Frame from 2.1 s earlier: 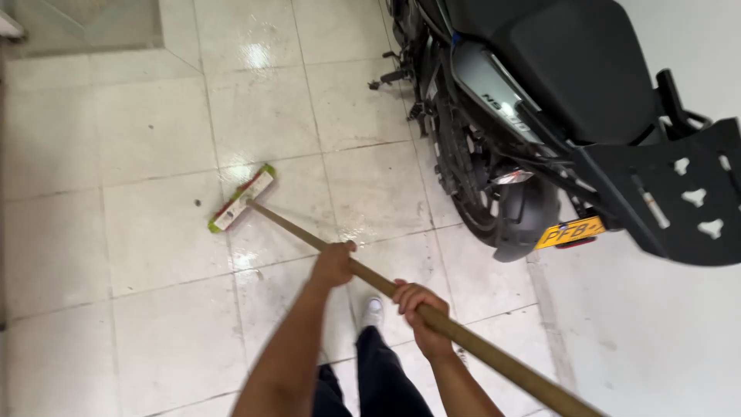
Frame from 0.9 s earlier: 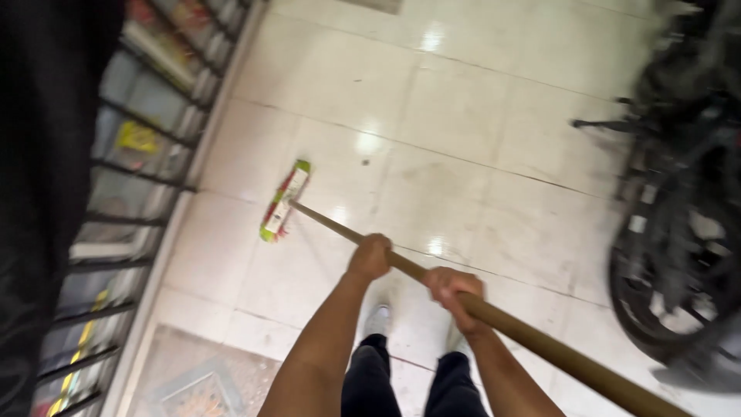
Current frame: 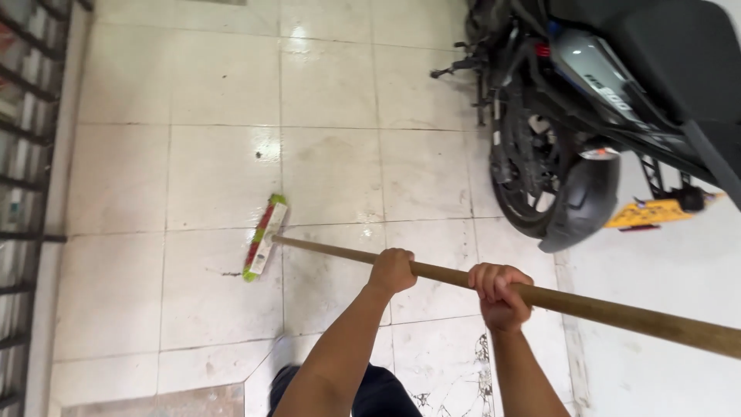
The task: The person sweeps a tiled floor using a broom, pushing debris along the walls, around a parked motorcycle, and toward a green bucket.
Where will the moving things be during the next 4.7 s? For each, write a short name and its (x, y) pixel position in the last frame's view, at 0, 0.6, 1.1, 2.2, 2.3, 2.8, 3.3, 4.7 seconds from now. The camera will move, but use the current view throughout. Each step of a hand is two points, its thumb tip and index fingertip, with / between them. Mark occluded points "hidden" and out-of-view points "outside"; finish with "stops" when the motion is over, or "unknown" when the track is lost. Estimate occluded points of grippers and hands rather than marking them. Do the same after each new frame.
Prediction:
wooden-handled broom with green and red bristles: (359, 256) (115, 343) (264, 359) outside outside outside outside outside
left hand: (406, 273)/(406, 275) (205, 344)/(203, 338) (323, 361)/(324, 358) outside/(200, 415) outside/(193, 416) outside outside outside
right hand: (497, 282)/(501, 299) (189, 385)/(198, 390) outside outside outside outside outside outside

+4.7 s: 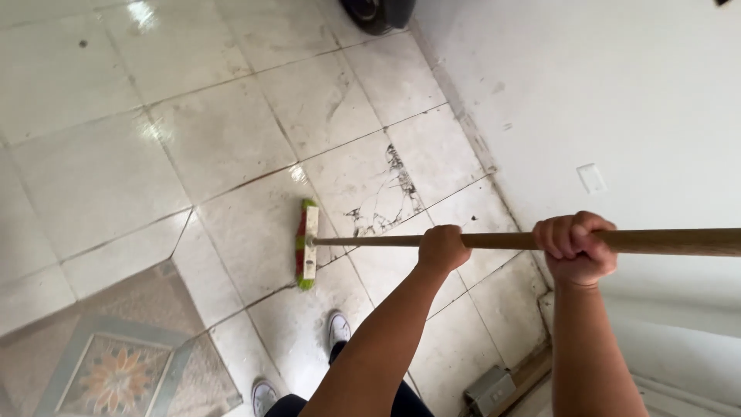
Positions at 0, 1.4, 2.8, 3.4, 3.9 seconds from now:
wooden-handled broom with green and red bristles: (405, 241) (445, 341) (321, 416) (507, 322) (457, 170)
left hand: (463, 244)/(457, 250) (502, 319)/(491, 329) (361, 378)/(363, 376) (517, 315)/(514, 323) (469, 206)/(471, 201)
right hand: (577, 234)/(582, 249) (641, 377)/(637, 386) outside outside (604, 266)/(589, 274)

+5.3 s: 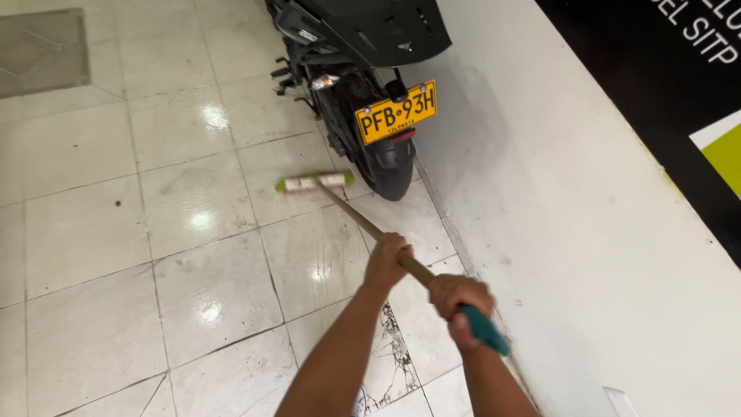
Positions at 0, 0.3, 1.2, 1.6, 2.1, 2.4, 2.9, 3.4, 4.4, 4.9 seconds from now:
wooden-handled broom with green and red bristles: (368, 227) (378, 244) (360, 203) (450, 333) (507, 369) (516, 333) (566, 353) (619, 388) (603, 353) outside
left hand: (408, 250)/(400, 261) (438, 271)/(434, 282) (392, 243)/(391, 253) (471, 350)/(471, 363) (510, 380)/(511, 392) (516, 347)/(512, 358) (565, 371)/(571, 380) (608, 404)/(619, 412) (596, 378)/(602, 384) outside
right hand: (455, 319)/(446, 322) (527, 338)/(517, 340) (410, 289)/(416, 303) outside outside outside outside outside outside outside

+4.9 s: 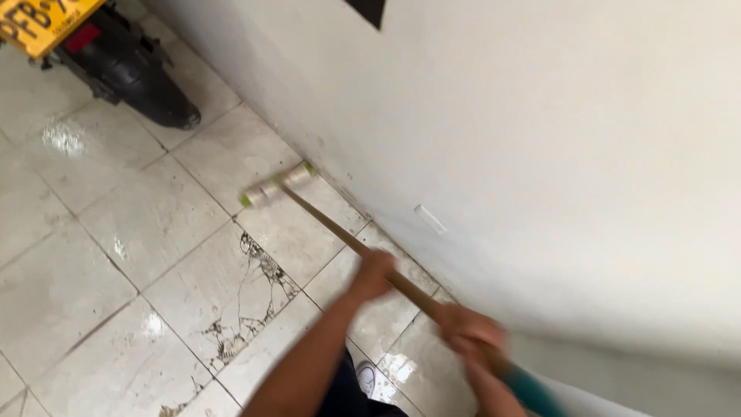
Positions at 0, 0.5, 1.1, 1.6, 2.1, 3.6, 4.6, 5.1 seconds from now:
wooden-handled broom with green and red bristles: (352, 242) (332, 261) (367, 350) outside outside outside outside outside
left hand: (389, 278)/(392, 278) (362, 302)/(370, 298) (378, 384)/(368, 382) outside outside outside outside outside
right hand: (441, 321)/(440, 325) (403, 378)/(398, 387) outside outside outside outside outside outside

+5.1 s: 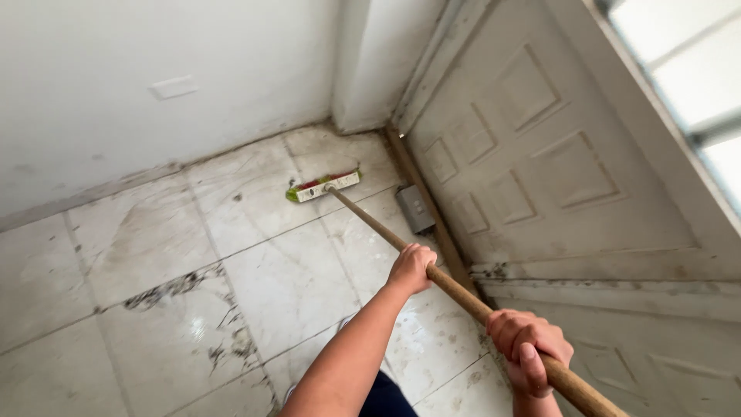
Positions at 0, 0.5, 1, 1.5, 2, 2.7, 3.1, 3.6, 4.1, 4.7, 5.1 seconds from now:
wooden-handled broom with green and red bristles: (391, 237) (173, 376) (287, 353) (445, 318) (498, 332) (486, 310) (457, 332) outside outside outside outside
left hand: (426, 273)/(424, 271) (253, 356)/(250, 363) (335, 338)/(331, 343) (478, 334)/(475, 326) (517, 338)/(512, 348) (499, 329)/(501, 334) (475, 331)/(480, 332) outside outside outside outside
right hand: (523, 348)/(519, 361) outside outside outside outside outside outside outside outside outside outside

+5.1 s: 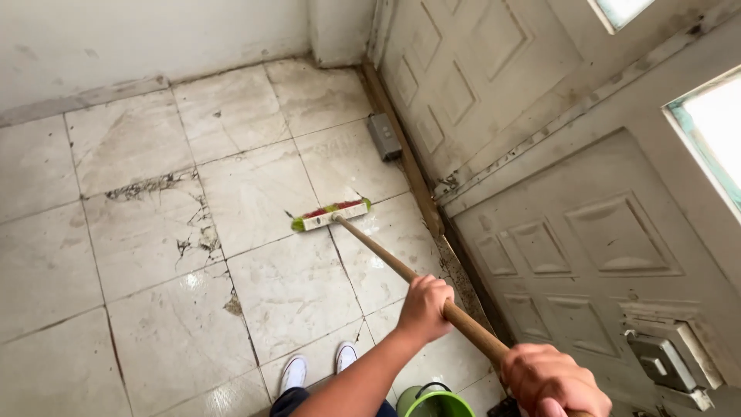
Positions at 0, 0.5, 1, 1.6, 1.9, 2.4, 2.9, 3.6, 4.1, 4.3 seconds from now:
wooden-handled broom with green and red bristles: (401, 268) (369, 236) (342, 262) outside outside (346, 350) (343, 350) outside outside outside
left hand: (442, 301)/(441, 310) (397, 290)/(399, 289) (352, 307)/(353, 310) outside outside (337, 397)/(329, 396) (324, 389)/(320, 383) outside outside outside
right hand: (537, 400)/(536, 404) (418, 361)/(418, 362) (297, 391)/(297, 407) outside outside outside outside outside outside outside

